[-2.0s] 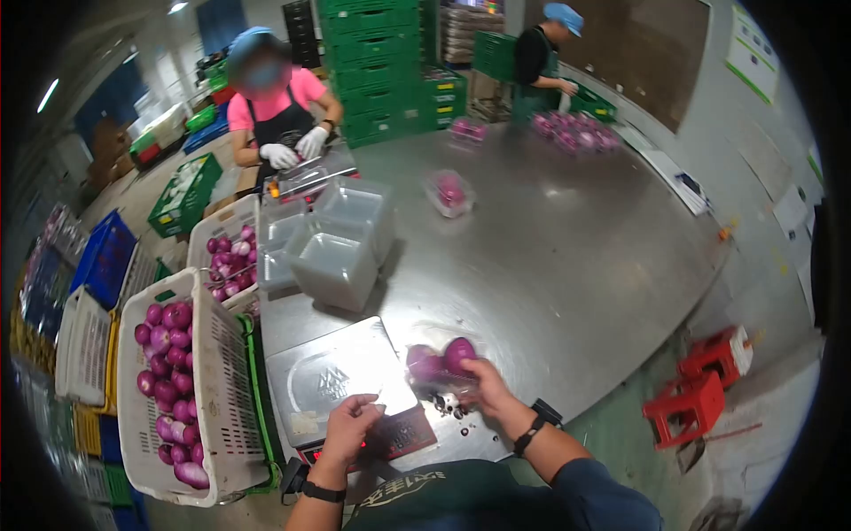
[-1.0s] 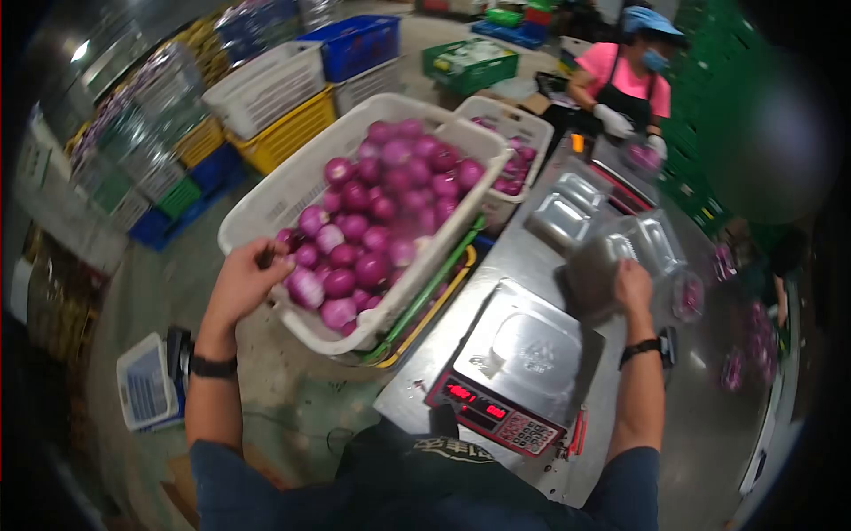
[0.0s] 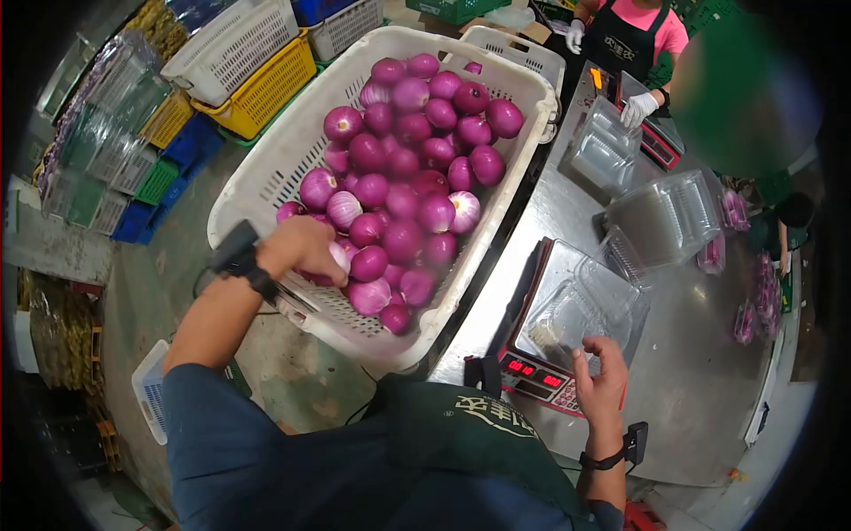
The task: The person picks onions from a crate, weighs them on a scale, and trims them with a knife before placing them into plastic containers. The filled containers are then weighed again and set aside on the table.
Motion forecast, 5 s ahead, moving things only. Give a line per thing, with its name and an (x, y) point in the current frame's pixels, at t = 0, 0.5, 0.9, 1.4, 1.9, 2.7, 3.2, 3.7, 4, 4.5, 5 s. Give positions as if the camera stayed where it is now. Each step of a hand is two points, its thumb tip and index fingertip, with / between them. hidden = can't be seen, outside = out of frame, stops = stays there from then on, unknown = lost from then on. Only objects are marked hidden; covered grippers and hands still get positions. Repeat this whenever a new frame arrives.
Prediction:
pale-streaked red onion: (328, 260) (511, 289) (603, 336) (592, 336) (579, 331) (579, 329) (592, 330) (596, 342) stops
large red onion: (344, 210) (344, 210) (344, 210) (344, 210) (348, 210) (391, 227) (475, 292) (565, 369) (593, 402) (609, 420) (625, 446)
red-handled knife: (624, 388) (624, 388) (624, 388) (624, 388) (624, 388) (624, 388) (624, 388) (630, 375) (621, 375) (584, 449) (583, 434)
left hand: (334, 284)/(321, 247) (509, 304)/(506, 312) (314, 153)/(304, 152) (370, 160)/(350, 163) (339, 235)/(354, 190) (356, 223)/(398, 204) (422, 260)/(504, 277) (562, 386)/(561, 336) (590, 382)/(603, 384) (616, 397)/(620, 404) (631, 442)/(629, 426)
right hand: (578, 355)/(587, 345) (469, 326)/(536, 241) (581, 344)/(624, 315) (571, 345)/(614, 317) (565, 336)/(605, 314) (571, 340)/(602, 316) (589, 350)/(621, 323) (635, 393)/(645, 390) (613, 401)/(620, 401) (597, 462)/(616, 452) (603, 462)/(621, 454)

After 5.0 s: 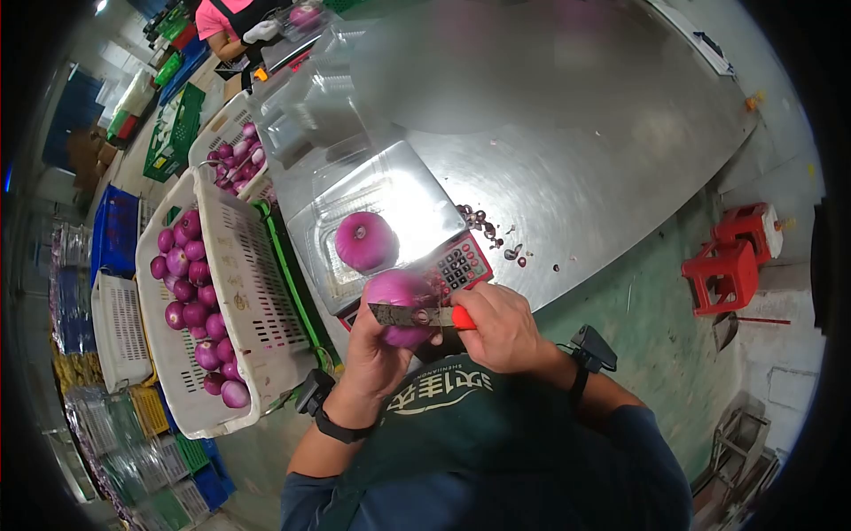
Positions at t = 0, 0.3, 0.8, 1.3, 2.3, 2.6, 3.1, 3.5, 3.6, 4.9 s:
clear plastic clamshell container: (356, 219) (356, 219) (356, 219) (356, 219) (356, 219) (356, 219) (370, 223) (385, 234) (385, 232) (567, 16)
pale-streaked red onion: (364, 242) (364, 242) (364, 242) (355, 242) (373, 235) (374, 234) (374, 234) (389, 231) (389, 228) hidden
large red onion: (402, 307) (407, 300) (354, 299) (266, 315) (337, 254) (332, 262) (333, 261) (358, 259) (359, 257) hidden
red-handled knife: (428, 316) (445, 307) (518, 196) (516, 188) stops
left hand: (380, 305)/(406, 278) (393, 301)/(405, 268) (324, 301)/(364, 256) (291, 341)/(248, 285) (360, 266)/(328, 232) (338, 278)/(302, 253) (317, 300)/(319, 288) (345, 293)/(346, 293) (345, 291)/(346, 289) (235, 300)/(232, 296)
right hand: (462, 321)/(457, 299) (479, 312)/(468, 291) (514, 219)/(520, 200) (343, 270)/(338, 226) (367, 258)/(351, 211) (383, 222)/(390, 189) (411, 187)/(391, 150) (437, 256)/(430, 222) (436, 256)/(429, 225) (460, 46)/(466, 43)

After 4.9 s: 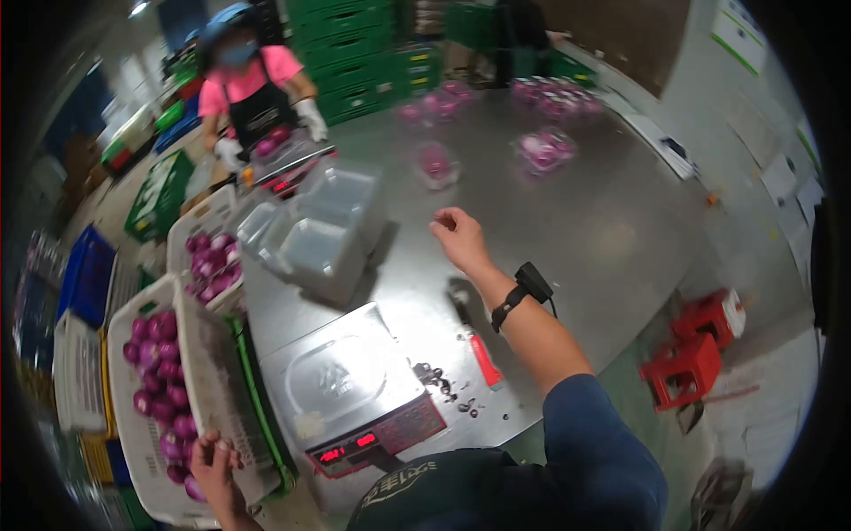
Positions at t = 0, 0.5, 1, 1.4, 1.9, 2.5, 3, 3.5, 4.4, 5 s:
clear plastic clamshell container: hidden (293, 236) (294, 230) (277, 366) (293, 392) (293, 392) (293, 392) (293, 392) (299, 394) (310, 417)
dark red onion: hidden hidden hidden (162, 407) (191, 422) (312, 403) (328, 397) (329, 396) stops
dark red onion: hidden hidden hidden hidden (138, 410) (198, 361) (148, 402) (271, 435) (306, 417) (306, 417)
left hand: (221, 440)/(217, 434) (143, 477)/(139, 472) (153, 420)/(154, 425) (158, 403)/(156, 412) (158, 425)/(180, 410) (204, 370)/(193, 347) (132, 413)/(131, 383) (290, 458)/(254, 420) (294, 457)/(288, 444) (292, 445)/(296, 447)
right hand: (436, 222)/(441, 214) (278, 255)/(286, 247) (291, 239)/(310, 246) (318, 412)/(319, 411) (194, 459)/(156, 408) (290, 412)/(297, 387) (316, 409)/(312, 383) (320, 430)/(311, 377) (337, 336)/(340, 315) (368, 425)/(367, 398)

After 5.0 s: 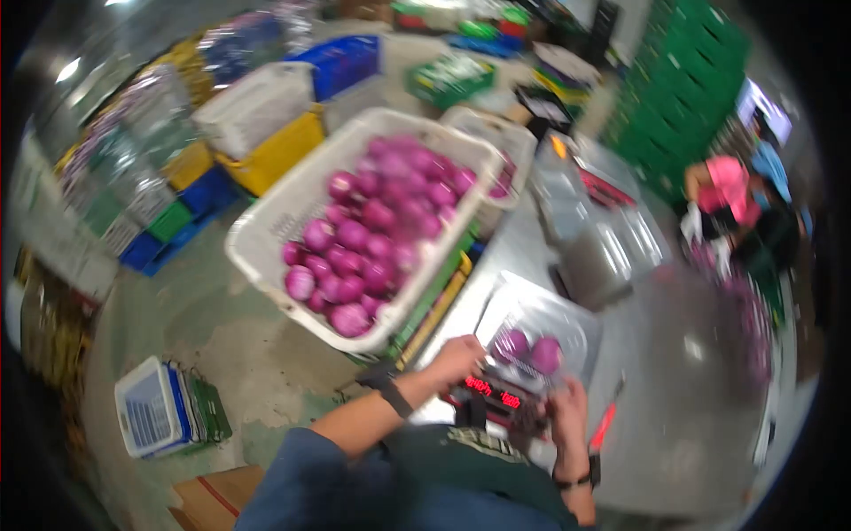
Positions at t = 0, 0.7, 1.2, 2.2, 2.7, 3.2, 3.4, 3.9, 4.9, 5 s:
clear plastic clamshell container: (529, 350) (535, 352) (606, 408) hidden hidden hidden hidden hidden hidden hidden
dark red onion: (545, 354) (545, 354) (605, 412) hidden hidden hidden hidden hidden hidden hidden
dark red onion: (512, 346) (512, 346) (584, 394) hidden hidden hidden hidden hidden hidden hidden
clear plastic clamshell container: hidden hidden hidden hidden (622, 243) (649, 231) (560, 322) (538, 334) stops
red onion: hidden hidden hidden hidden hidden (402, 255) (402, 255) (455, 226) (544, 334) (544, 333)
light purple onion: hidden hidden hidden hidden hidden hidden hidden hidden (372, 211) (354, 211)
left hand: (483, 353)/(481, 356) (515, 332)/(494, 316) (590, 396)/(584, 369) (412, 268)/(405, 258) (335, 231)/(326, 221) (407, 265)/(412, 239) (404, 266)/(411, 240) (442, 194)/(450, 213) (368, 221)/(381, 206) (346, 208)/(363, 201)
right hand: (551, 394)/(561, 376) (582, 406)/(579, 405) (617, 423)/(610, 418) (657, 302)/(661, 296) (607, 246)/(611, 261) (630, 251)/(625, 260) (551, 343)/(554, 346) (436, 251)/(474, 199) (551, 320)/(552, 309) (554, 320)/(552, 309)

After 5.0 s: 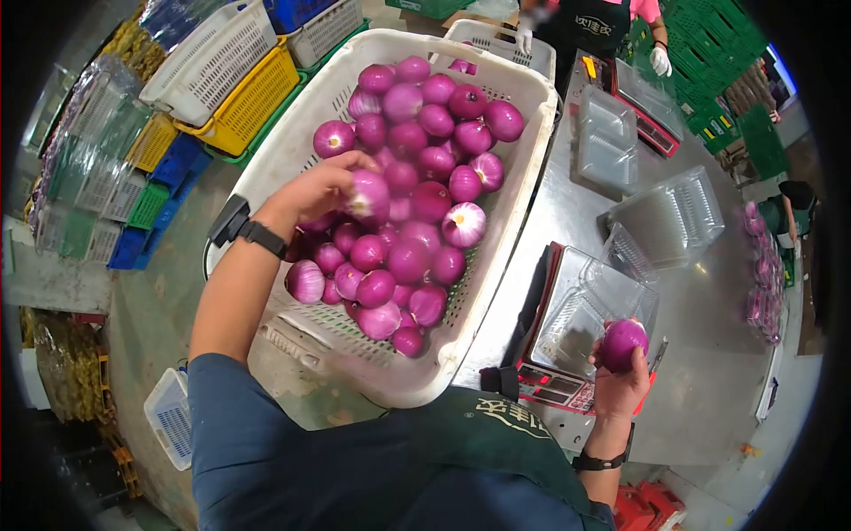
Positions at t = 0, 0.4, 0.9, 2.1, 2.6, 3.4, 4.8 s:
clear plastic clamshell container: (592, 312) (592, 312) (592, 312) (592, 312) (592, 312) (577, 313) (631, 355)
red onion: (622, 345) (622, 347) (630, 356) (613, 364) (614, 369) (607, 368) (674, 408)
light purple onion: (366, 195) (331, 262) (335, 257) (595, 348) (586, 352) (575, 353) (677, 382)
small red onion: (370, 252) (370, 252) (370, 214) (615, 336) (604, 334) (604, 334) (682, 382)
left hand: (354, 192)/(375, 173) (371, 270)/(362, 231) (378, 225)/(372, 208) (612, 357)/(636, 324) (592, 353)/(600, 321) (558, 359)/(547, 338) (619, 381)/(616, 372)
right hand: (642, 346)/(633, 318) (653, 348)/(628, 318) (650, 370)/(645, 333) (613, 384)/(635, 361) (622, 383)/(641, 366) (654, 313)/(654, 301) (696, 404)/(684, 391)

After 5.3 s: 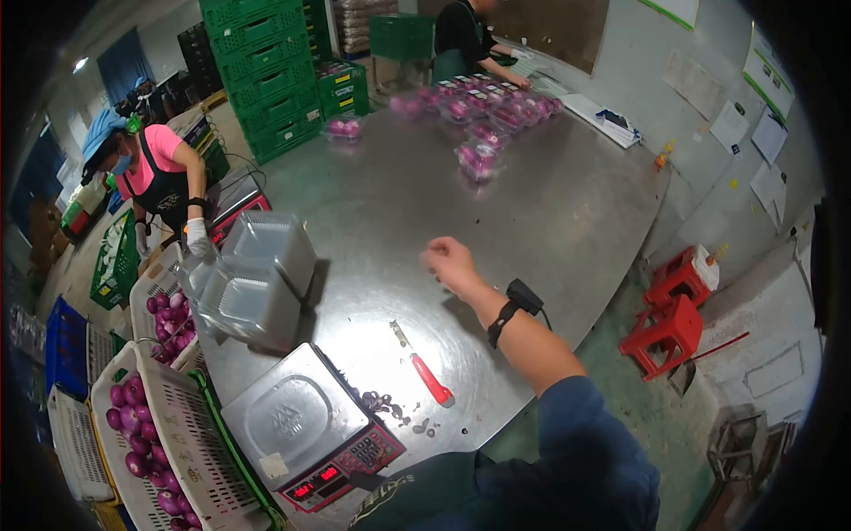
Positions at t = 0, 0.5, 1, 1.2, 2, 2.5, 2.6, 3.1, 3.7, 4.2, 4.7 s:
clear plastic clamshell container: hidden hidden hidden (250, 276) (250, 261) (270, 400) (265, 417) stops
red onion with pale root: hidden hidden hidden hidden (176, 527) (194, 519) (196, 518) (175, 511) (239, 463) (261, 457) (268, 454)
small red onion: hidden hidden hidden hidden hidden hidden hidden (135, 506) (161, 482) (150, 488) (157, 486)
left hand: (191, 526)/(187, 526) outside unknown
right hand: (430, 248)/(437, 240) (302, 273)/(305, 264) unknown

